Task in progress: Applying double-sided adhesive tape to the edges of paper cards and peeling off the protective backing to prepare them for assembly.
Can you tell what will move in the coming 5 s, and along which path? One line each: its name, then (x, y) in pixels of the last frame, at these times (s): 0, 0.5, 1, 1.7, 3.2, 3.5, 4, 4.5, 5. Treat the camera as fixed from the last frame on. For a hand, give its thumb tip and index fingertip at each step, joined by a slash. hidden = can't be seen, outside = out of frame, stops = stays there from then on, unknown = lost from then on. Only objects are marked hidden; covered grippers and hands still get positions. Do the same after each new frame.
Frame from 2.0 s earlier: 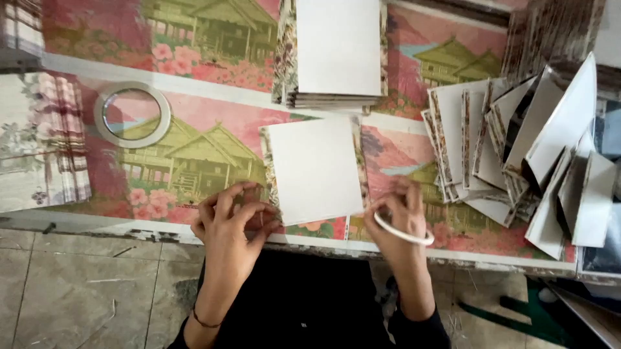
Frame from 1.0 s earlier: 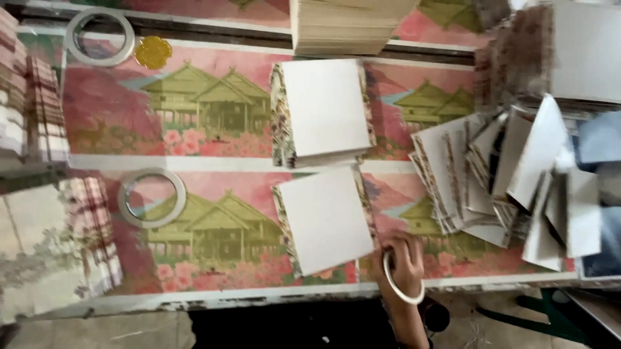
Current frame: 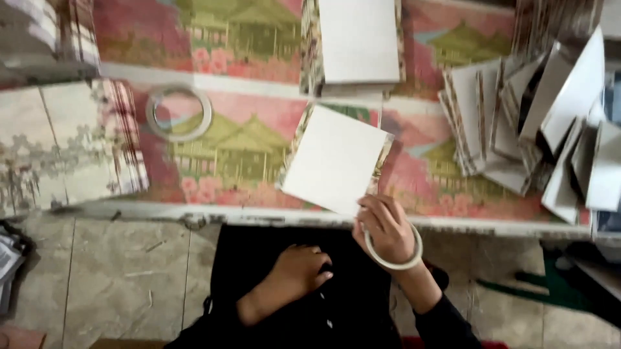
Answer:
white card with floral edges: (336, 161) (316, 156) (314, 151) (307, 146) (307, 147) (308, 146) (309, 149) (315, 153) (314, 152)
thin roll of white double-sided tape: (393, 244) (335, 248) (339, 252) (323, 247) (409, 188) (405, 187) (391, 203) (331, 233) (342, 241)
small clear plastic cutter card: hidden (290, 187) (283, 178) (277, 181) hidden hidden hidden hidden hidden
left hand: (331, 274)/(329, 268) (299, 206)/(291, 186) (297, 195)/(280, 163) (282, 199)/(278, 185) (284, 202)/(275, 198) (285, 203)/(275, 198) (272, 202)/(267, 189) (290, 199)/(285, 197) (295, 208)/(284, 194)
right hand: (355, 216)/(360, 218) (294, 224)/(302, 220) (302, 224)/(301, 214) (282, 222)/(284, 214) (368, 175)/(377, 171) (367, 175)/(374, 170) (365, 189)/(370, 190) (298, 216)/(302, 213) (304, 218)/(306, 210)

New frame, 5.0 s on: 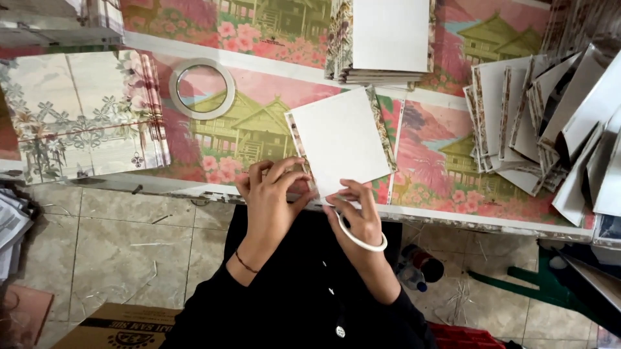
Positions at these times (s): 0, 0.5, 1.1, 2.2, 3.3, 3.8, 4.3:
white card with floral edges: (340, 142) (341, 141) (341, 144) (342, 143) (346, 146) (327, 143) (325, 144)
thin roll of white double-sided tape: (362, 231) (362, 212) (365, 213) (437, 184) (403, 216) (340, 226) (362, 231)
left hand: (316, 196)/(307, 182) (313, 198)/(306, 184) (315, 199)/(305, 186) (316, 202)/(307, 192) (293, 186)/(287, 175) (304, 181)/(301, 176) (309, 204)/(300, 178)
right hand: (326, 206)/(328, 199) (327, 193)/(336, 193) (327, 196)/(333, 194) (396, 169)/(405, 169) (380, 200)/(387, 198) (315, 204)/(316, 199) (324, 203)/(328, 201)

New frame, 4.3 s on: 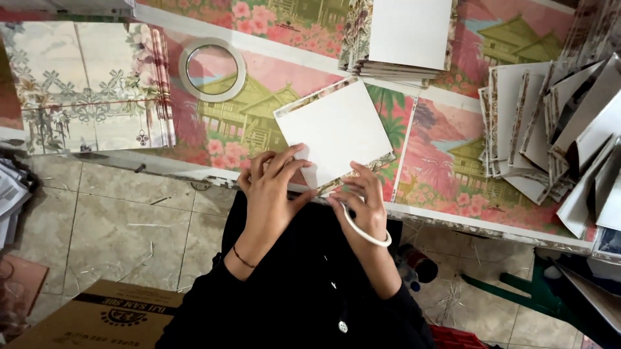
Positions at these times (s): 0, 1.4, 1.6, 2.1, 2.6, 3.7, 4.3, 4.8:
white card with floral edges: (335, 136) (333, 137) (333, 136) (324, 132) (321, 132) (418, 199) (509, 211) outside
white card with floral edges: (409, 32) (409, 32) (409, 32) (409, 32) (409, 32) (409, 32) (397, 47) (373, 91)
thin roll of white double-sided tape: (366, 226) (429, 174) (418, 180) (385, 207) (395, 225) (458, 277) (567, 301) outside
small clear plastic cutter card: (306, 170) (308, 171) (301, 168) (338, 163) (341, 160) hidden hidden hidden
left hand: (313, 195)/(307, 168) (320, 198)/(310, 168) (316, 197)/(305, 165) (336, 182)/(340, 148) (350, 188)/(342, 144) (374, 132)/(372, 138) (355, 104)/(359, 90) (342, 136)/(356, 108)
right hand: (329, 195)/(333, 194) (392, 158)/(399, 152) (390, 164)/(396, 164) (351, 194)/(355, 185) (366, 198)/(368, 194) (447, 241)/(467, 227) (567, 269)/(603, 267) outside

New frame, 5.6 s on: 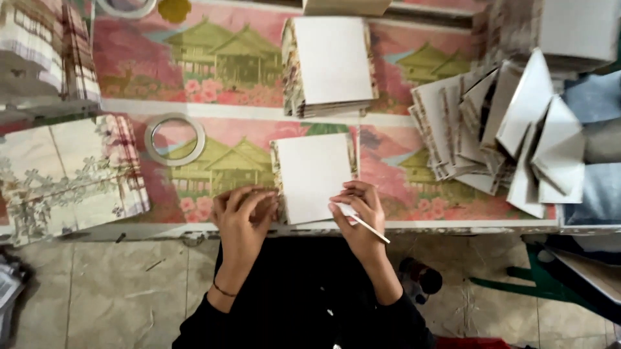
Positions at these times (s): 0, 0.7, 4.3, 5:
thin roll of white double-sided tape: (368, 227) (326, 237) (343, 250) (326, 239)
left hand: (276, 204)/(270, 195) (281, 217)/(278, 209) (305, 203)/(306, 188) (280, 220)/(277, 213)
right hand: (331, 204)/(333, 198) (291, 224)/(296, 223) (307, 227)/(302, 221) (292, 227)/(295, 224)

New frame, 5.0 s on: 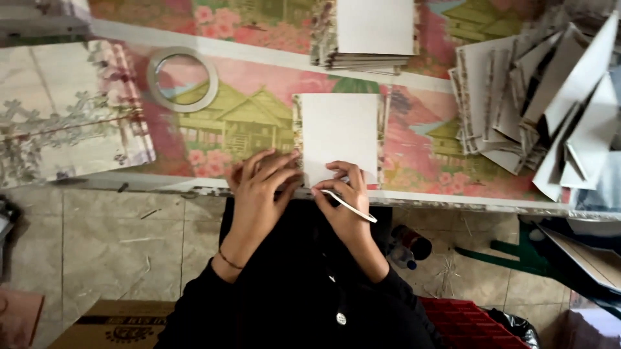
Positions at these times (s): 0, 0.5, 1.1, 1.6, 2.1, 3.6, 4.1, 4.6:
white card with floral edges: (339, 141) (338, 138) (338, 138) (339, 140) (351, 135) (356, 128) stops
thin roll of white double-sided tape: (348, 206) (342, 205) (379, 205) (418, 201) (393, 213) (366, 196) (375, 193) (439, 182)
left hand: (301, 182)/(299, 174) (296, 178)/(300, 178) (300, 185)/(298, 176) (301, 183)/(299, 178) (289, 157)/(289, 150) (322, 178)/(317, 162) stops
right hand: (312, 191)/(317, 188) (306, 188)/(313, 187) (343, 180)/(348, 176) (381, 180)/(389, 178) (371, 191)/(372, 195) (332, 176)/(340, 176) (340, 177)/(345, 172) (398, 167)/(407, 165)

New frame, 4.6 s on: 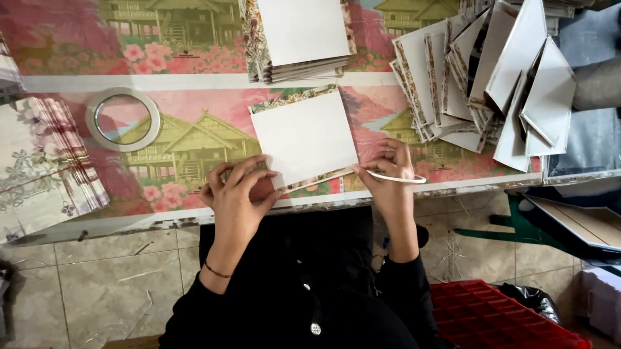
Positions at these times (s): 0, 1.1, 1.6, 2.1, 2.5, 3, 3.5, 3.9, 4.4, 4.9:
white card with floral edges: (304, 139) (300, 148) (301, 147) (299, 146) (299, 146) (302, 147) (284, 146) (285, 144) (284, 145) (330, 192)
thin roll of white double-sided tape: (396, 176) (313, 234) (324, 217) (321, 210) (366, 197) (392, 185) (358, 207) (355, 211) (363, 229) (386, 244)
left hand: (281, 191)/(270, 177) (276, 192)/(268, 181) (277, 201)/(266, 180) (283, 203)/(268, 180) (280, 207)/(267, 181) (281, 204)/(267, 180) (237, 190)/(210, 167) (320, 192)/(321, 164) (322, 192)/(315, 160) (358, 272)/(358, 209)
right hand: (354, 168)/(363, 165) (269, 220)/(271, 194) (290, 202)/(294, 200) (289, 200)/(294, 198) (328, 183)/(331, 179) (358, 168)/(367, 167) (330, 192)/(334, 190) (324, 197)/(333, 191) (331, 203)/(334, 207) (354, 219)/(367, 202)

